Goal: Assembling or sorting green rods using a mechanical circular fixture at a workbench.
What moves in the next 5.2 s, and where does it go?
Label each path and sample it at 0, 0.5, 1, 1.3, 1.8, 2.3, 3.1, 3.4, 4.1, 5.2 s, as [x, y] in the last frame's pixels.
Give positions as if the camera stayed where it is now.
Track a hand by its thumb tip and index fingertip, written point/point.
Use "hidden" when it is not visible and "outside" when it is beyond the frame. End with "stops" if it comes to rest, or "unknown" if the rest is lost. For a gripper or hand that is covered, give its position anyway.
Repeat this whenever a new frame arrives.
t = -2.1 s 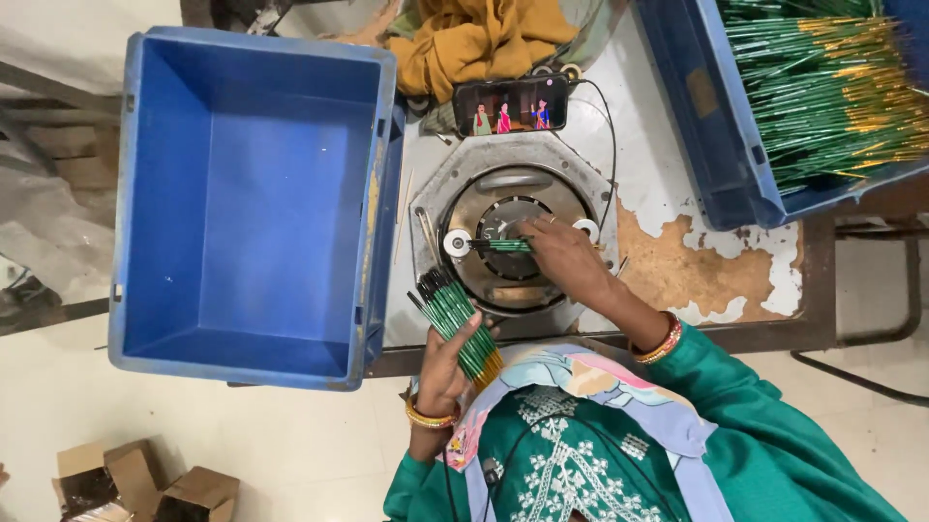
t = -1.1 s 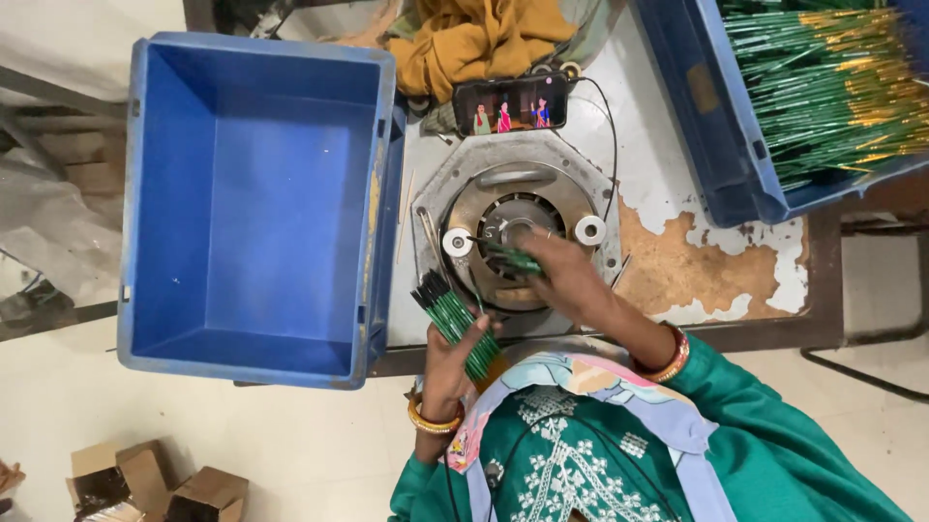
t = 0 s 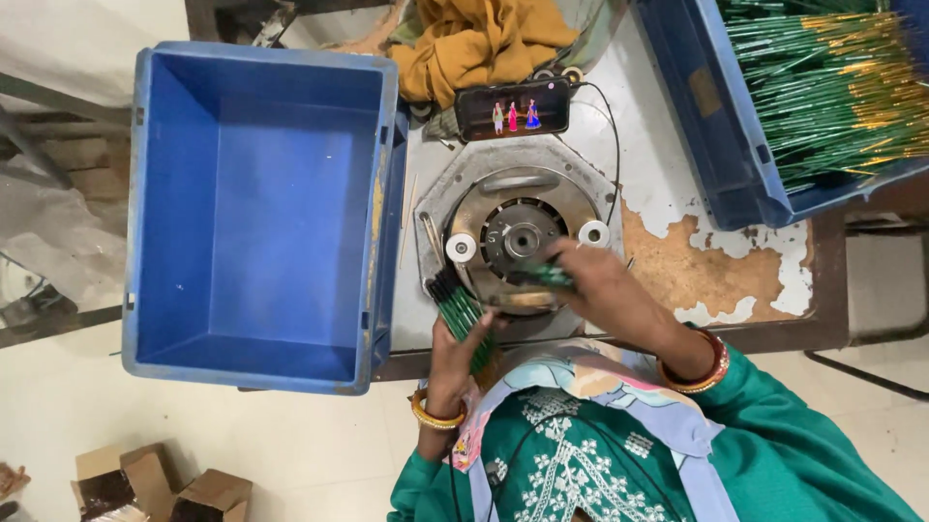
large bundle of green rods: [464, 322] [466, 329] [470, 334] [466, 328] [487, 325] [467, 331] [466, 333] [462, 327] stops
small bunch of green rods: [549, 274] [525, 251] [524, 253] [522, 250] [498, 325] [526, 257] [519, 255] [519, 253] [517, 253] [518, 284]
left hand: [496, 322]/[487, 313] [483, 321]/[475, 313] [483, 318]/[479, 308] [483, 325]/[483, 314] [516, 347]/[515, 325] [482, 318]/[477, 307] [478, 323]/[478, 311] [478, 326]/[480, 312] [483, 326]/[481, 314] [494, 331]/[487, 319]
right hand: [551, 289]/[541, 262] [534, 260]/[516, 237] [553, 260]/[539, 242] [545, 254]/[521, 236] [513, 344]/[514, 317] [554, 263]/[536, 234] [551, 259]/[531, 232] [542, 256]/[520, 239] [544, 254]/[524, 232] [508, 303]/[505, 271]

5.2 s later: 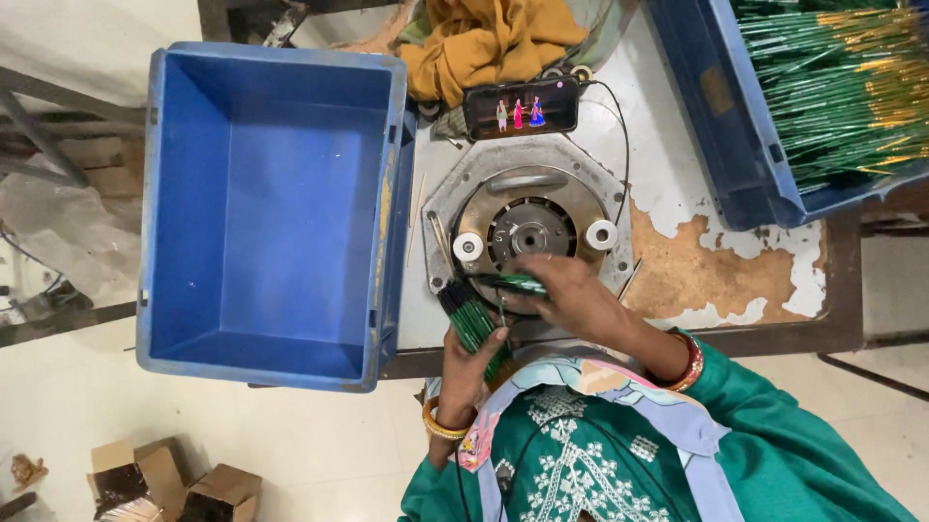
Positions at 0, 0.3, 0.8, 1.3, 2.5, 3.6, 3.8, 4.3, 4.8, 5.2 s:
large bundle of green rods: [473, 326] [471, 324] [470, 328] [473, 328] [473, 324] [477, 325] [474, 332] [492, 330] [483, 329] [489, 311]
small bunch of green rods: [523, 284] [546, 251] [527, 265] [528, 250] [525, 276] [586, 266] [536, 256] [522, 320] [536, 258] [522, 304]
left hand: [500, 332]/[493, 320] [486, 320]/[481, 307] [494, 327]/[490, 318] [495, 319]/[489, 310] [497, 326]/[493, 315] [500, 326]/[496, 312] [492, 324]/[490, 309] [512, 335]/[512, 322] [497, 334]/[498, 320] [513, 322]/[508, 308]
right hand: [513, 303]/[510, 271] [558, 265]/[552, 233] [541, 279]/[521, 248] [556, 252]/[537, 227] [516, 298]/[517, 261] [556, 276]/[560, 258] [557, 270]/[547, 242] [530, 336]/[528, 313] [551, 268]/[536, 233] [520, 315]/[524, 292]

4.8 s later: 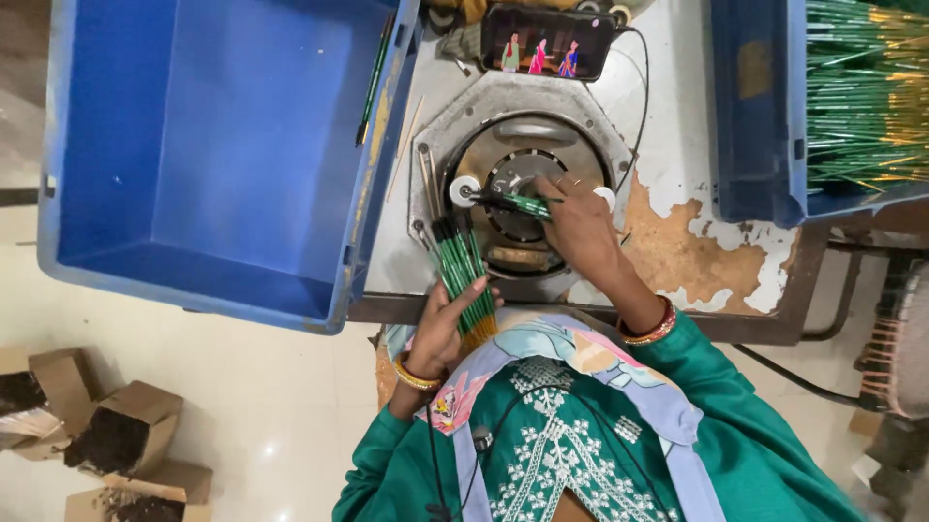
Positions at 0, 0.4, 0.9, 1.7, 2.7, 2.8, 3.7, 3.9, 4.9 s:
large bundle of green rods: [463, 276] [473, 257] [458, 233] [459, 242] [475, 243] [468, 245] [448, 255] [455, 265] [458, 265]
small bunch of green rods: [533, 207] [516, 255] [557, 211] [538, 198] [512, 243] [556, 216] [574, 195] [524, 192] [529, 191]
left hand: [478, 283]/[480, 268] [497, 272]/[494, 257] [482, 243]/[481, 227] [484, 253]/[477, 238] [499, 263]/[495, 247] [494, 257]/[492, 224] [469, 256]/[466, 239] [474, 267]/[470, 248] [478, 272]/[478, 262]
right hand: [545, 219]/[538, 179] [512, 266]/[519, 242] [535, 233]/[541, 203] [517, 214]/[525, 177] [517, 255]/[523, 230] [536, 236]/[540, 208] [550, 217]/[546, 191] [550, 197]/[536, 170] [544, 195]/[530, 167]

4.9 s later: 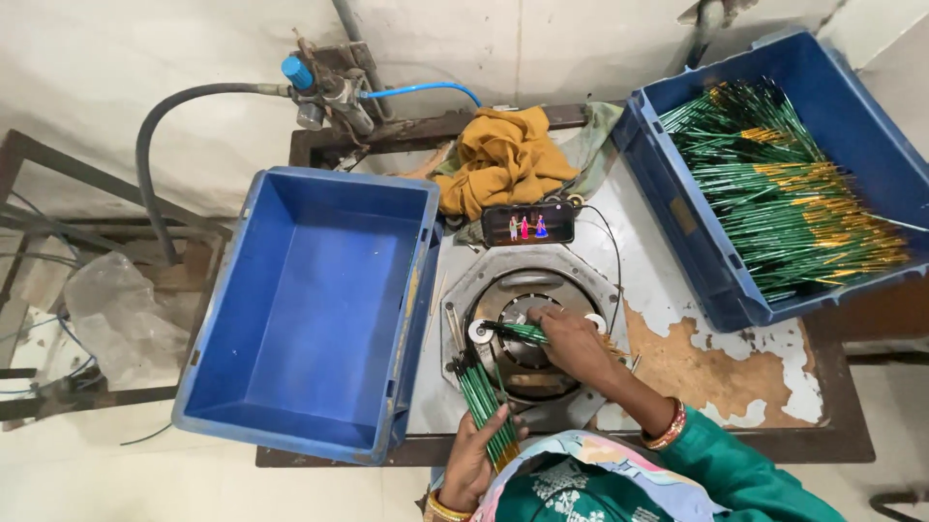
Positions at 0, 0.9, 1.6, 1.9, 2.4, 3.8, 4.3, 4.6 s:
small bunch of green rods: [534, 335] [535, 335] [538, 340] [530, 341] [543, 335] [534, 373] [535, 337] [525, 390]
left hand: [503, 410]/[502, 402] [507, 413]/[507, 398] [500, 402]/[492, 382] [508, 405]/[501, 387] [508, 407]/[507, 392] [519, 412]/[513, 390] [499, 419]/[502, 406] [510, 413]/[509, 399]
right hand: [547, 337]/[532, 317] [546, 335]/[533, 319] [556, 339]/[538, 312] [531, 359]/[524, 328] [558, 336]/[541, 316] [532, 392]/[537, 371] [544, 342]/[528, 320] [523, 397]/[532, 380]

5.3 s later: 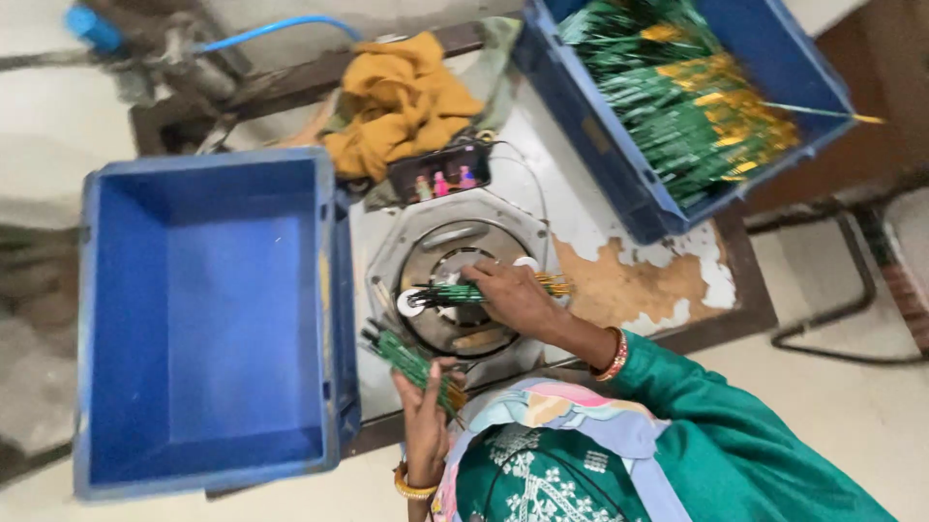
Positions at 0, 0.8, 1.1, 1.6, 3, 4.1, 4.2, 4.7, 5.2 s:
large bundle of green rods: [414, 364] [431, 367] [441, 360] [425, 366] [445, 333] [444, 355] [428, 361] stops
small bunch of green rods: hidden hidden hidden [476, 276] [492, 282] [439, 261] [465, 264] [477, 266] [483, 302]
left hand: [442, 368]/[433, 353] [447, 367]/[439, 356] [469, 368]/[460, 340] [445, 366]/[446, 353] [476, 366]/[461, 345] [459, 362]/[466, 352] [448, 356]/[454, 346] [452, 360]/[451, 343] [459, 364]/[449, 350]
right hand: [487, 293]/[468, 274] [594, 189]/[584, 166] [489, 316]/[489, 312] [475, 280]/[478, 266] [476, 310]/[473, 300] [438, 287]/[453, 270] [450, 287]/[462, 276] [493, 272]/[494, 266] [479, 314]/[461, 294]

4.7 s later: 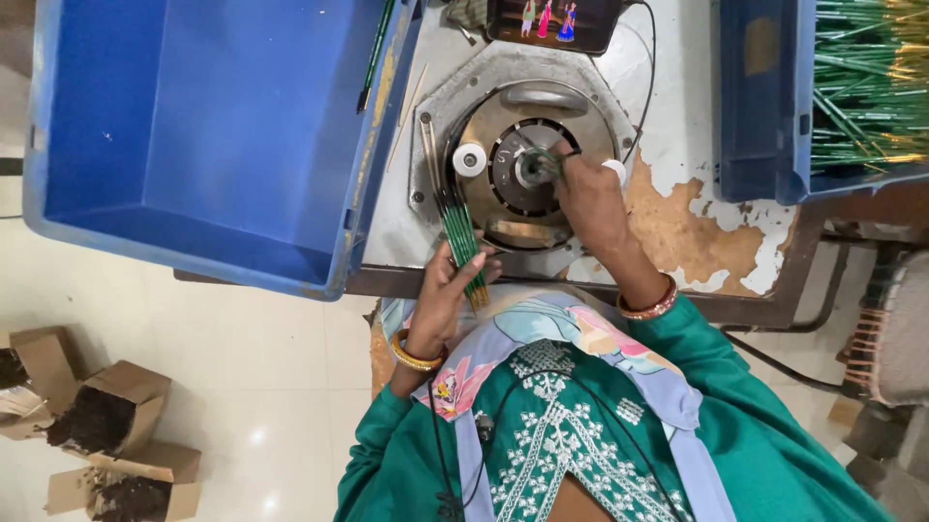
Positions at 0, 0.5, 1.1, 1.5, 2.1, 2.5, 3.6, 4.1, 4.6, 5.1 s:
large bundle of green rods: [463, 246] [456, 249] [469, 266] [446, 262] [447, 258] [447, 258] [437, 253] [453, 253] [457, 257] [445, 267]
small bunch of green rods: [543, 162] [552, 215] [529, 225] [693, 159] [543, 175] [596, 185] [521, 178] [513, 239] [527, 186] [527, 184]
left hand: [476, 259]/[479, 238] [481, 266]/[474, 246] [478, 275]/[486, 260] [465, 253]/[465, 241] [462, 264]/[463, 241] [463, 251]/[463, 234] [448, 261]/[453, 247] [480, 277]/[479, 265] [469, 271]/[474, 252] [454, 252]/[464, 239]
right hand: [558, 178]/[563, 171] [540, 226]/[531, 196] [518, 240]/[524, 217] [660, 174]/[648, 173] [533, 191]/[524, 169] [563, 203]/[561, 182] [548, 194]/[539, 169] [533, 262]/[530, 249] [547, 197]/[536, 179] [575, 194]/[558, 162]

